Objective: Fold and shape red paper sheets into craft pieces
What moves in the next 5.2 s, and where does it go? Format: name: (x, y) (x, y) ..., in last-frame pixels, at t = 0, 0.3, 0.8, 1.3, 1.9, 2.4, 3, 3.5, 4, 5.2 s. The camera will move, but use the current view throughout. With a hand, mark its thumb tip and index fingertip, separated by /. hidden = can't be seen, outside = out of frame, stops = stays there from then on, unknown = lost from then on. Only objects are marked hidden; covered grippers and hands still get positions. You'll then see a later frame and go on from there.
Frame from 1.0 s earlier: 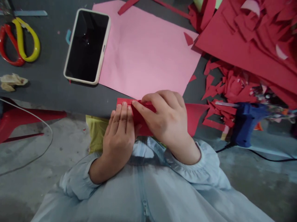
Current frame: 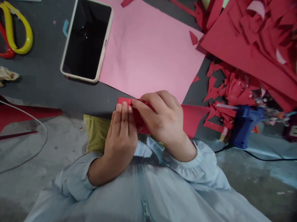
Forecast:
red paper sheet with folded edge: (158, 119) (157, 119) (156, 119) (157, 119) (157, 119) (160, 124) (161, 122) (161, 124) (162, 125) (161, 120)
left hand: (133, 125)/(135, 107) (135, 126)/(134, 106) (137, 124)/(132, 107) (138, 124)/(134, 104) (139, 124)/(134, 103) (142, 124)/(135, 101) (142, 123)/(145, 100) (146, 123)/(155, 100) (149, 123)/(154, 101) (161, 125)/(172, 102)
right hand: (138, 105)/(133, 104) (133, 105)/(129, 105) (133, 106)/(128, 104) (133, 106)/(128, 104) (133, 105)/(130, 104) (165, 108)/(158, 105) (168, 107)/(162, 106) (166, 106)/(161, 106) (191, 110)/(181, 107) (190, 108)/(184, 108)

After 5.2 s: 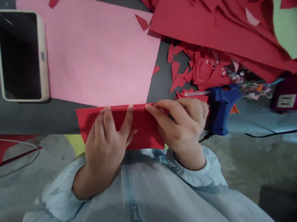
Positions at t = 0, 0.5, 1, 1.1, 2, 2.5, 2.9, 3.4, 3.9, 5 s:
red paper sheet with folded edge: (128, 127) (128, 128) (127, 129) (124, 130) (114, 132) (115, 130) (114, 129) (114, 130) (114, 129) (114, 132)
left hand: (133, 129)/(133, 107) (138, 128)/(139, 104) (131, 128)/(121, 105) (126, 129)/(112, 106) (142, 132)/(135, 111) (145, 134)/(137, 111) (142, 132)/(146, 113) (141, 131)/(150, 112) (138, 130)/(151, 113) (110, 126)/(99, 107)
right hand: (154, 108)/(148, 109) (153, 109)/(147, 108) (154, 108)/(148, 108) (151, 110)/(146, 111) (158, 117)/(152, 115) (165, 117)/(157, 115) (165, 116)/(156, 116) (164, 122)/(156, 116) (168, 129)/(159, 115) (164, 133)/(158, 115)

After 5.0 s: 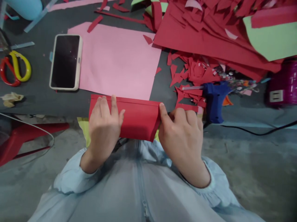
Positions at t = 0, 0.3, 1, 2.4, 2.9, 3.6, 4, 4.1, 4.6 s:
left hand: (121, 112)/(113, 97) (110, 109)/(101, 95) (137, 113)/(127, 98) (103, 112)/(100, 96) (102, 111)/(99, 96) (103, 112)/(100, 97) (102, 112)/(100, 98) (102, 112)/(99, 97) (103, 113)/(98, 96)
right hand: (166, 120)/(161, 106) (166, 120)/(161, 105) (164, 119)/(160, 104) (163, 121)/(161, 105) (163, 118)/(161, 103) (119, 112)/(114, 100) (118, 110)/(115, 99) (126, 111)/(123, 99) (161, 118)/(158, 102)

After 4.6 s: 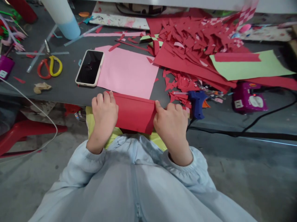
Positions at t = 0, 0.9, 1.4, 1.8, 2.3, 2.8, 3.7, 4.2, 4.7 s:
red paper sheet with folded edge: (128, 112) (129, 113) (129, 114) (129, 122) (127, 134) (131, 139) (133, 145) (131, 151) (140, 160)
left hand: (113, 104)/(110, 92) (118, 116)/(119, 104) (114, 115)/(117, 105) (103, 111)/(100, 100) (103, 122)/(105, 121) (108, 134)/(109, 133) (112, 137)/(114, 126) (110, 137)/(113, 140) (115, 148)/(120, 148)
right hand: (159, 112)/(157, 102) (134, 101)/(136, 99) (133, 94)/(130, 95) (134, 107)/(131, 107) (134, 128)/(129, 121) (138, 130)/(132, 126) (139, 129)/(135, 129) (135, 134)/(130, 133) (130, 141)/(121, 137)

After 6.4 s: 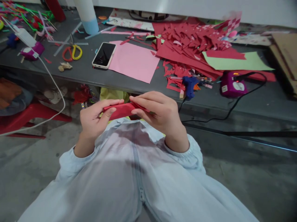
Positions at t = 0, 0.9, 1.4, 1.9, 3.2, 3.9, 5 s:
red paper sheet with folded edge: (135, 112) (135, 112) (127, 112) (122, 112) (139, 104) (140, 105) (133, 107)
left hand: (115, 108)/(119, 102) (122, 112)/(128, 107) (118, 114)/(121, 110) (111, 108)/(114, 105) (122, 112)/(126, 107) (121, 111)/(125, 106) (122, 113)/(125, 104)
right hand: (131, 113)/(127, 102) (131, 109)/(129, 107) (128, 116)/(129, 109) (136, 113)/(136, 106) (128, 108)/(128, 111) stops

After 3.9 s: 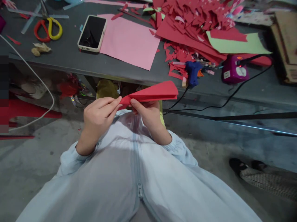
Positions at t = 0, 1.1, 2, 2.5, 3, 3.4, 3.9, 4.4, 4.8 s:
red paper sheet with folded edge: (142, 97) (133, 99) (129, 104) (127, 103) (126, 107) (125, 108) (124, 107) stops
left hand: (119, 105)/(123, 99) (120, 108)/(123, 96) (120, 107)/(122, 101) (123, 108)/(125, 97) (122, 107)/(124, 99) (122, 107)/(122, 99) (124, 107)/(127, 95) (125, 107)/(125, 96) (127, 108)/(126, 94)

